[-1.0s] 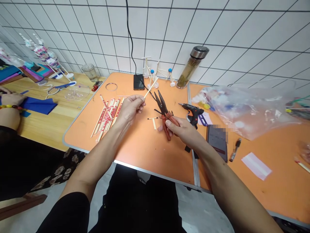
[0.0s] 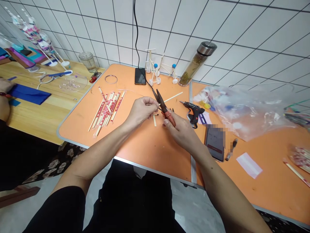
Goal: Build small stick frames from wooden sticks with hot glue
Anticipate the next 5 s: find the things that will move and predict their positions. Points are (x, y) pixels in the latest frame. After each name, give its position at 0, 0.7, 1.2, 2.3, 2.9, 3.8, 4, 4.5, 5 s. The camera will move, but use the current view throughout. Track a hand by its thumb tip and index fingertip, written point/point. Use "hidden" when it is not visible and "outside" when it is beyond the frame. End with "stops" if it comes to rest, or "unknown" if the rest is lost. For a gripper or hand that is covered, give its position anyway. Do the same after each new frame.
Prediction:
left hand: (158, 107)/(158, 107) (159, 108)/(158, 108) (161, 100)/(158, 106) (160, 107)/(159, 108) (163, 108)/(161, 110) stops
right hand: (165, 120)/(161, 112) (166, 120)/(164, 111) (167, 119)/(165, 115) (166, 120)/(163, 117) stops

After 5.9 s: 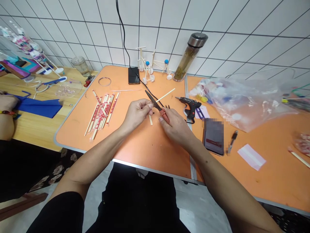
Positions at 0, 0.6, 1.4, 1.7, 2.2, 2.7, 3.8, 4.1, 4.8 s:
red-handled pliers: (159, 108) (159, 109) (161, 110) (155, 127) (147, 136) stops
long wooden stick: (162, 97) (161, 97) (152, 89) (145, 84) (164, 106) (163, 115) (158, 115) (162, 110) hidden
left hand: (156, 104)/(152, 110) (156, 105)/(152, 110) (147, 96)/(144, 101) (142, 91)/(140, 95) (152, 108)/(152, 111) (155, 114)/(155, 119) (154, 113)/(155, 118) (148, 103)/(151, 103) (151, 101)/(146, 103)
right hand: (160, 117)/(159, 116) (161, 117)/(159, 117) (162, 119)/(159, 117) (159, 130)/(158, 132) (155, 126)/(153, 127) (161, 114)/(160, 117) (160, 116)/(158, 119) (167, 111)/(161, 110) (167, 109)/(163, 109)

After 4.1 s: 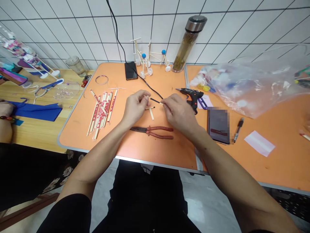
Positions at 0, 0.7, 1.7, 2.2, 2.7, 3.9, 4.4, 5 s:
long wooden stick: (162, 102) hidden (179, 103) stops
short wooden stick piece: (147, 98) (148, 103) (160, 106) (156, 111) (152, 112) (155, 108) (157, 108) (157, 110)
T-shaped stick frame with black tips: (151, 112) (151, 112) (151, 112) (151, 109) (154, 104) (157, 99) (150, 96) (153, 99)
left hand: (147, 97)/(150, 97) (150, 95)/(145, 97) (143, 109)/(147, 109) (143, 105)/(146, 106) (148, 102)/(149, 102) (163, 107)/(156, 107) (155, 101)/(151, 102) (160, 105)/(154, 107)
right hand: (167, 104)/(162, 103) (167, 101)/(163, 102) (165, 109)/(163, 110) (158, 113)/(157, 114) (154, 115)/(155, 116) (157, 113)/(156, 113) (162, 111)/(161, 112) (162, 111)/(160, 112)

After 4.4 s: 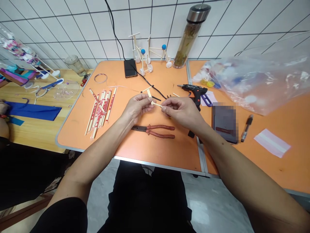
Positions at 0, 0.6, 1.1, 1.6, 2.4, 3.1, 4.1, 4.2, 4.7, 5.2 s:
short wooden stick piece: (157, 105) (157, 107) (156, 110) (156, 110) (160, 103) (163, 111) hidden hidden hidden (160, 99)
T-shaped stick frame with black tips: (149, 93) (152, 96) (153, 97) (153, 97) (149, 94) (150, 96) (155, 105) (156, 105) (159, 106) (152, 102)
left hand: (155, 98)/(151, 99) (160, 103)/(154, 104) (163, 103)/(155, 106) (163, 105)/(155, 105) (160, 100)/(154, 102) (161, 100)/(154, 103) (165, 103)/(159, 102) (166, 103)/(159, 101) (170, 106)/(162, 108) (161, 97)/(154, 98)
right hand: (162, 109)/(161, 109) (162, 109)/(161, 109) (162, 111)/(161, 111) (161, 109)/(161, 107) (161, 98)/(165, 101) (157, 101)/(161, 103) (163, 98)/(167, 99) (159, 99)/(166, 102) (157, 99)/(164, 105) (164, 101)/(163, 102)

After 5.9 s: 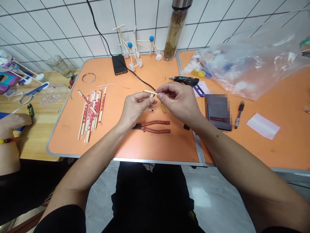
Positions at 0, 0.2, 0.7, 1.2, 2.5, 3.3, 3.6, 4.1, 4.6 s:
short wooden stick piece: (151, 93) (151, 92) (153, 94) (155, 95) (154, 110) stops
T-shaped stick frame with black tips: (150, 102) (149, 102) (151, 103) (150, 105) (139, 103) (147, 102) (148, 99) (141, 97) (137, 95)
left hand: (161, 97)/(155, 98) (160, 96)/(155, 98) (160, 99)/(157, 98) (161, 99)/(158, 99) (146, 85)/(141, 91) (152, 88)/(145, 89) (155, 92)/(150, 94) (144, 85)/(139, 91) (138, 82)/(133, 89)
right hand: (157, 95)/(155, 96) (158, 96)/(154, 97) (156, 98)/(157, 97) (156, 100)/(157, 96) (168, 96)/(169, 98) (147, 105)/(150, 108) (149, 103)/(151, 108) (173, 105)/(177, 106) (199, 84)/(199, 82)

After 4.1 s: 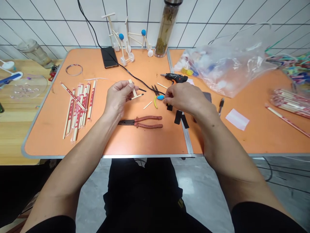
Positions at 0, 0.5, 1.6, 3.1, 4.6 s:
T-shaped stick frame with black tips: (134, 92) (130, 90) (126, 90) (129, 80) (130, 80)
black hot glue gun: (177, 79) (177, 79) (173, 55) (156, 65) (156, 64)
left hand: (137, 79)/(131, 85) (131, 75)/(126, 83) (125, 79)/(121, 83) (131, 79)/(134, 79) (132, 78)/(135, 80)
right hand: (164, 101)/(169, 102) (188, 81)/(188, 80) (174, 74)/(180, 69) (155, 83)/(155, 81) (158, 83)/(158, 84)

